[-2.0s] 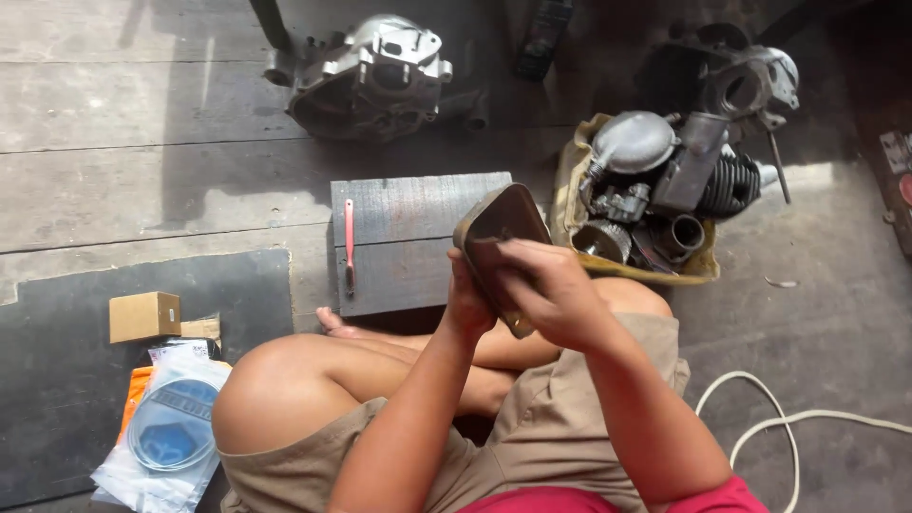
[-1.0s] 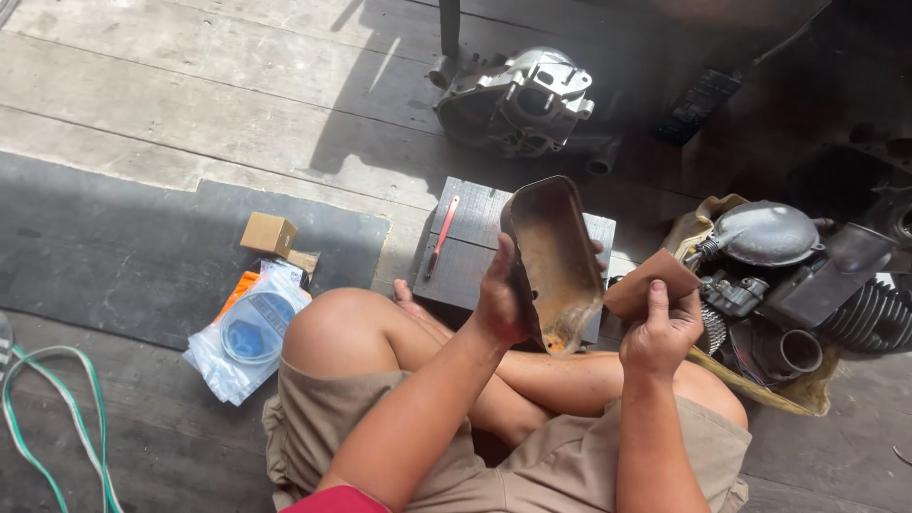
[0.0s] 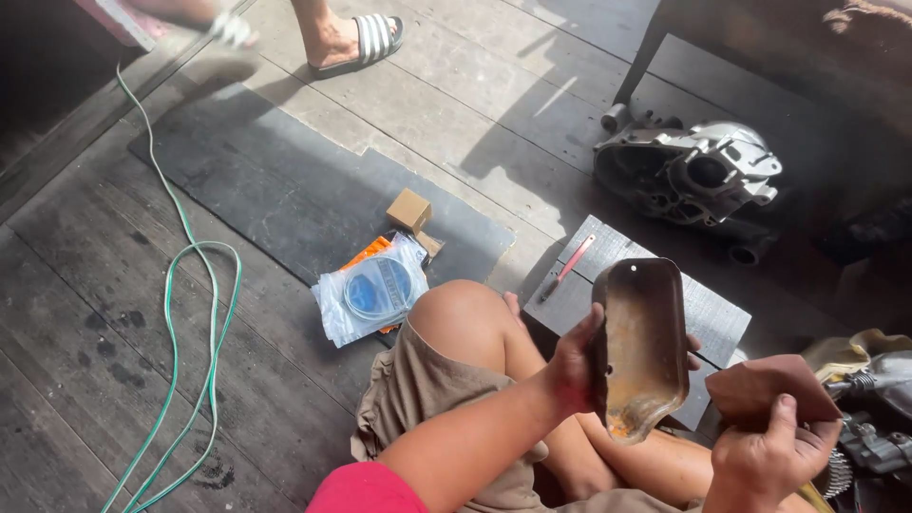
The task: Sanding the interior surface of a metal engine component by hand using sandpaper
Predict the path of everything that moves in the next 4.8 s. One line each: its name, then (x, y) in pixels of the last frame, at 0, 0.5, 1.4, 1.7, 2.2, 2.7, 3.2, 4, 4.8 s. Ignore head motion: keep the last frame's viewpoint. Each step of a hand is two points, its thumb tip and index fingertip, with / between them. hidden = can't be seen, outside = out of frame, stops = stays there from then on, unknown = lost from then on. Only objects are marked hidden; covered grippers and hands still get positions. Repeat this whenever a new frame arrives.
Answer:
rusty metal engine cover: (640, 346) (653, 345) (668, 365) (669, 363) (646, 345) (661, 350) (666, 355) (692, 350) (702, 346)
piece of brown sandpaper: (770, 393) (767, 405) (661, 356) (670, 343) (637, 334) (658, 345) (654, 335) (694, 350) (683, 357)
left hand: (596, 303)/(682, 315) (602, 305)/(658, 301) (634, 346)/(674, 350) (643, 347)/(677, 330) (603, 337)/(651, 325) (616, 349)/(652, 315) (619, 354)/(660, 336) (604, 298)/(685, 307) (634, 313)/(673, 313)
right hand: (789, 402)/(810, 389) (789, 411)/(797, 402) (664, 393)/(658, 351) (676, 363)/(664, 335) (614, 405)/(634, 337) (630, 414)/(643, 336) (595, 402)/(646, 339) (697, 406)/(673, 357) (612, 408)/(661, 339)

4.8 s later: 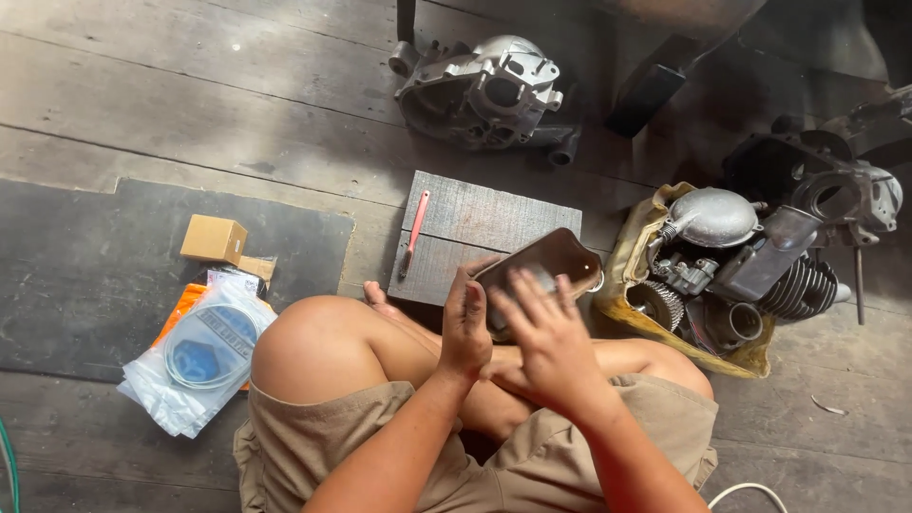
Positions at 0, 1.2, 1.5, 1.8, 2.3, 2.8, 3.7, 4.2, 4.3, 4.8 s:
rusty metal engine cover: (533, 282) (535, 274) (530, 301) (523, 298) (514, 292) (511, 297) (521, 298) (521, 301) (515, 299) (503, 294)
piece of brown sandpaper: (524, 289) (535, 274) (524, 298) (520, 298) (506, 286) (497, 291) (503, 292) (504, 292) (498, 290) (497, 303)
left hand: (464, 280)/(499, 258) (467, 308)/(486, 262) (462, 287)/(517, 262) (476, 299)/(506, 252) (477, 299)/(504, 265) (465, 284)/(517, 255) (468, 303)/(511, 273) (470, 301)/(508, 262) (468, 302)/(503, 260) (459, 300)/(490, 263)
right hand: (487, 365)/(501, 283) (490, 376)/(512, 294) (510, 394)/(526, 333) (478, 403)/(511, 297) (458, 381)/(497, 272) (482, 399)/(489, 297) (442, 404)/(491, 284) (449, 382)/(485, 276) (450, 388)/(481, 280) (463, 407)/(490, 313)

